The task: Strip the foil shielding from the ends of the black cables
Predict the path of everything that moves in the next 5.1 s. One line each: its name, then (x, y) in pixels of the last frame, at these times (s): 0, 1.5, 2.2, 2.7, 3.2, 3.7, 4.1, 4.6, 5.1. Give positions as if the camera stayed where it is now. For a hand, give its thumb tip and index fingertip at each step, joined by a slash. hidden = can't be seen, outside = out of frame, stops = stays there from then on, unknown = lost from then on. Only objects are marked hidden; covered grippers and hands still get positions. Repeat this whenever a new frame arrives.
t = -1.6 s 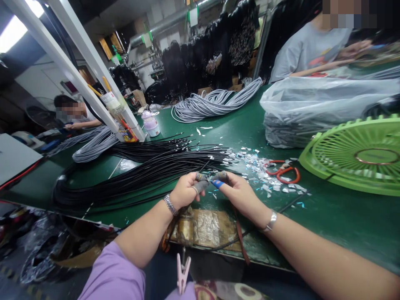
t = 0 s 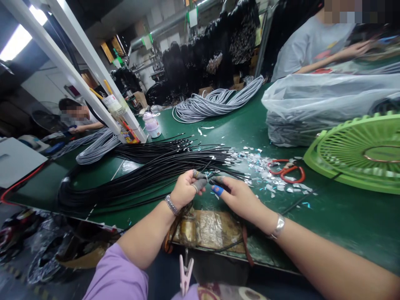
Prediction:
right hand: (213, 186)/(211, 189) (212, 187)/(205, 189) (211, 187)/(210, 189) (206, 189)/(212, 191) (210, 184)/(212, 188) (214, 178)/(216, 189) (209, 187)/(207, 193) (208, 187)/(216, 197) (208, 187)/(215, 196)

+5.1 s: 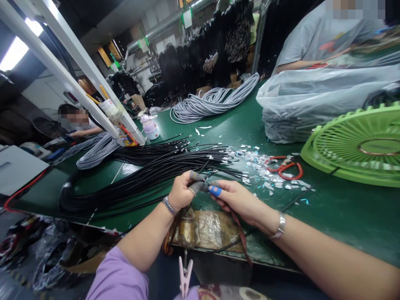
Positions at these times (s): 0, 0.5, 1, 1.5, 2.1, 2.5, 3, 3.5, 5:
small black snips with red strap: (227, 197) (226, 194) (226, 193) (227, 188) (221, 187) (224, 185) (222, 186) (223, 187) (226, 180)
left hand: (207, 185)/(203, 182) (214, 184)/(202, 183) (209, 180)/(201, 184) (214, 189)/(205, 190) (211, 185)/(203, 188) (210, 184)/(205, 187) (214, 187)/(205, 189) (212, 184)/(203, 187) (209, 181)/(201, 184)
right hand: (205, 187)/(213, 197) (205, 186)/(211, 196) (208, 187)/(209, 192) (207, 181)/(213, 184) (215, 185)/(214, 188) (212, 182)/(214, 188) (219, 187)/(219, 188) (217, 187)/(216, 188) (208, 180)/(213, 183)

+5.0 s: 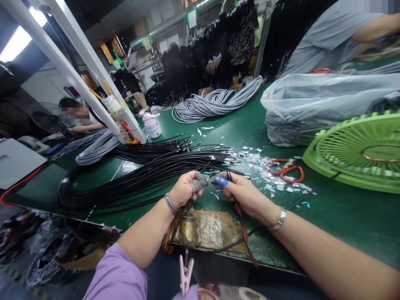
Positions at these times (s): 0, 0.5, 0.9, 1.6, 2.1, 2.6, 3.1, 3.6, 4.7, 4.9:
black cable: (206, 181) (207, 182) (207, 182) (207, 181) (207, 180) (208, 182) (207, 181) (198, 195) outside (171, 293)
small black snips with red strap: (229, 181) (225, 185) (229, 184) (229, 182) (220, 190) (229, 180) (224, 183) (224, 203) (211, 290) (200, 283)
pink clothespin: (186, 275) (186, 275) (186, 275) (186, 275) (186, 275) (186, 275) (186, 275) (186, 275) (187, 282) (184, 286)
left hand: (212, 180)/(203, 183) (212, 184)/(204, 186) (213, 184)/(204, 185) (214, 184)/(205, 185) (214, 183)/(204, 182) (214, 188)/(206, 185) (215, 186)/(203, 182) (216, 203)/(202, 208) outside (175, 298)/(177, 287)
right hand: (212, 179)/(215, 183) (208, 186)/(214, 188) (209, 188)/(213, 189) (209, 187)/(213, 177) (210, 194)/(210, 184) (210, 180)/(214, 172) (207, 187)/(211, 185) (215, 203)/(213, 206) (194, 269)/(197, 290) (187, 270)/(195, 281)

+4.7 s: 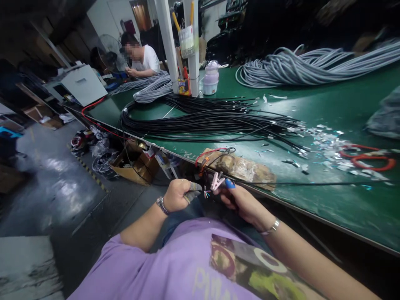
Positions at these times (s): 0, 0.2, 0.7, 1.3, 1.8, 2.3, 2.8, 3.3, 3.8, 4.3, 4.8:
black cable: (198, 192) (199, 187) (205, 190) (205, 191) (206, 190) (205, 195) (208, 200) (210, 199) (206, 199) (203, 191) (205, 191)
small black snips with red strap: (230, 195) (225, 188) (227, 187) (226, 188) (226, 188) (231, 197) (229, 206) (231, 202) (232, 200) (225, 190) (225, 192)
left hand: (200, 193)/(200, 192) (202, 189)/(203, 187) (209, 192)/(208, 192) (211, 193)/(208, 194) (211, 193)/(209, 195) (209, 200)/(207, 199) (208, 199)/(205, 202) (208, 200)/(209, 197) (206, 201)/(206, 202) (205, 191)/(205, 195) (208, 192)/(207, 196)
right hand: (224, 179)/(216, 195) (221, 176)/(218, 190) (220, 173)/(215, 184) (221, 172)/(215, 186) (222, 171)/(217, 188) (228, 180)/(218, 194) (214, 211)/(217, 207) (217, 194)/(220, 208) (223, 190)/(220, 204) (221, 176)/(217, 189) (219, 175)/(216, 186)

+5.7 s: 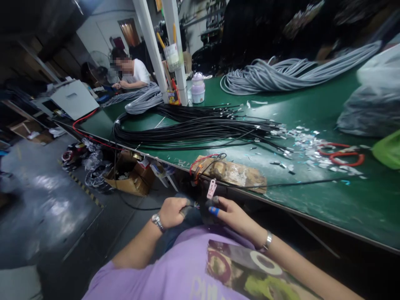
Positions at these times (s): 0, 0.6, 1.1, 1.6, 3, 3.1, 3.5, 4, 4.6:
black cable: (191, 206) (187, 166) (239, 135) hidden hidden hidden hidden hidden hidden
black cable: hidden hidden hidden (252, 137) (249, 148) (250, 148) (258, 144) (259, 134) (258, 134)
small black snips with red strap: (221, 208) (266, 175) (269, 142) (291, 139) (292, 140) (292, 139) (288, 138) (284, 143) (275, 142)
left hand: (188, 208)/(187, 211) (194, 163)/(197, 164) (247, 139)/(246, 139) (263, 136)/(252, 140) (244, 149)/(246, 150) (244, 149)/(247, 150) (259, 146)/(254, 148) (268, 132)/(255, 137) (262, 137)/(253, 137)
right hand: (206, 209)/(209, 209) (252, 173)/(252, 184) (264, 145)/(258, 137) (271, 141)/(268, 131) (271, 143)/(265, 140) (271, 144)/(265, 141) (270, 142)/(266, 140) (267, 141)/(263, 142) (266, 141)/(259, 140)

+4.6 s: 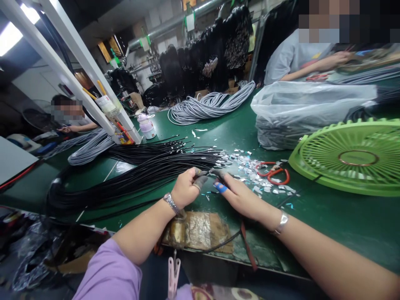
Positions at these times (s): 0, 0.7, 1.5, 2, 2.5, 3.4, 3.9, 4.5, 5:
black cable: (206, 175) (207, 179) (207, 179) (208, 181) (207, 179) (207, 182) (208, 186) (207, 193) (207, 184)
small black snips with red strap: (223, 181) (220, 180) (228, 178) (229, 178) (228, 181) (230, 178) (230, 184) (230, 189) (233, 184)
left hand: (210, 179)/(203, 179) (214, 175)/(202, 183) (208, 184)/(205, 185) (216, 187)/(209, 187) (214, 178)/(202, 181) (217, 185)/(206, 186) (217, 187)/(209, 191) (213, 199)/(210, 200) (207, 187)/(204, 190)
right hand: (215, 182)/(209, 179) (217, 183)/(209, 179) (213, 182)/(212, 182) (212, 183)/(215, 182) (216, 175)/(217, 187) (213, 184)/(210, 173) (214, 188)/(213, 188) (217, 199)/(221, 202) (218, 188)/(216, 178)

